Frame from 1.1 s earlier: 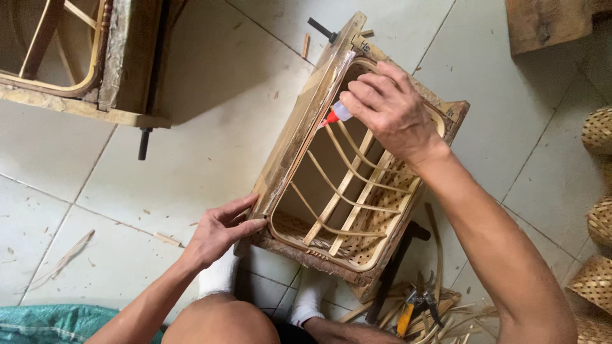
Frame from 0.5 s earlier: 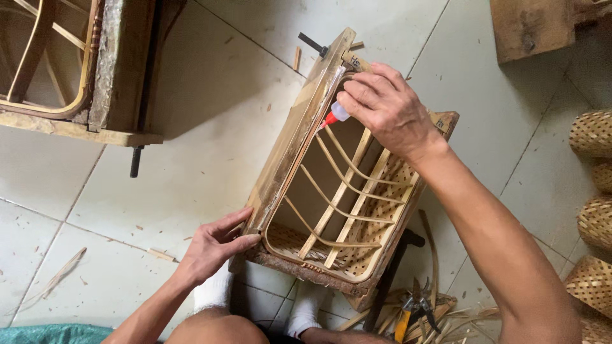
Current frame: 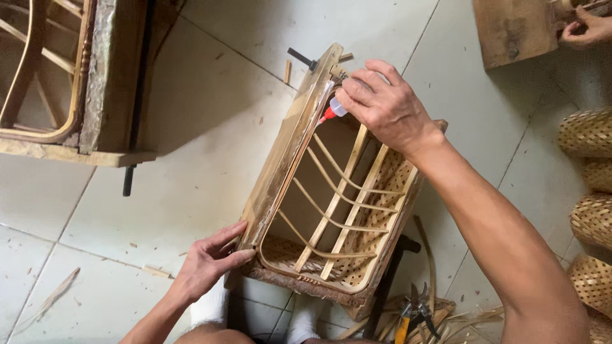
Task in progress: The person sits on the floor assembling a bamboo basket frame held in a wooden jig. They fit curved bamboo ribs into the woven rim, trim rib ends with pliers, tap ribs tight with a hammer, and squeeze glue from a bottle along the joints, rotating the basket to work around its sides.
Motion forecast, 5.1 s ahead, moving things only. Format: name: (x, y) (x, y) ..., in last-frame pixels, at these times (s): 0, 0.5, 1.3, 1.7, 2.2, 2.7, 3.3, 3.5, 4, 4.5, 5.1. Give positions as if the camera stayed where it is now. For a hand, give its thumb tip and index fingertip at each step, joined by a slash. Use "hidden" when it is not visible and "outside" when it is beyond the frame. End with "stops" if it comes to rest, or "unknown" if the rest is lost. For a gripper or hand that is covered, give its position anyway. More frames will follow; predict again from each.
small glue bottle with red nozzle: (337, 107) (350, 78) (388, 116) (387, 114) (401, 126) (426, 144) (446, 159) (443, 157) (412, 224) (414, 216) (409, 242)
wooden jig holding a ribbed bamboo basket: (335, 188) (334, 186) (334, 188) (334, 189) (332, 190) (335, 191) (334, 193) (334, 192) (332, 191) (335, 189) (356, 181)
left hand: (247, 256)/(245, 224) (246, 255)/(244, 224) (247, 255)/(245, 222) (246, 256)/(245, 222) (245, 256)/(244, 223) (242, 258)/(241, 226) (245, 259)/(239, 222) (242, 259)/(238, 222) (252, 256)/(241, 226) (254, 255)/(244, 225) (272, 239)/(265, 210)
right hand: (351, 98)/(342, 89) (365, 69)/(360, 63) (386, 129)/(396, 109) (389, 124)/(396, 109) (400, 135)/(409, 122) (423, 153)/(437, 138) (442, 167)/(455, 155) (441, 164)/(452, 152) (420, 227)/(406, 218) (423, 215)/(406, 218) (420, 243)/(403, 241)

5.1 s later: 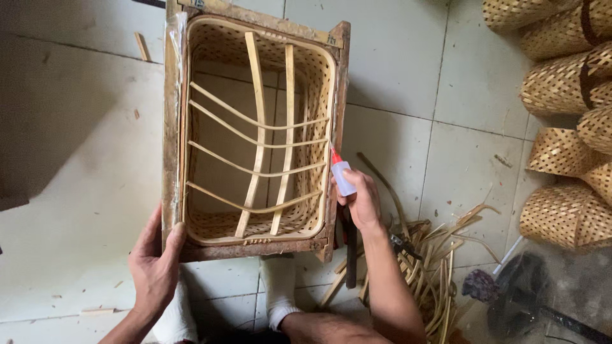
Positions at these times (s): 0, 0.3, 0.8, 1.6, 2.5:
small glue bottle with red nozzle: (342, 175) (343, 179) (338, 231) (333, 260) (315, 254)
wooden jig holding a ribbed bamboo basket: (258, 132) (259, 132) (258, 135) (261, 148) (264, 143)
left hand: (179, 228)/(163, 201) (180, 229)/(165, 203) (181, 228)/(167, 203) (211, 265)/(167, 208) (202, 255)/(168, 206)
right hand: (351, 171)/(337, 176) (351, 176)/(338, 183) (344, 229)/(331, 229) (330, 270)/(341, 248) (317, 264)/(318, 243)

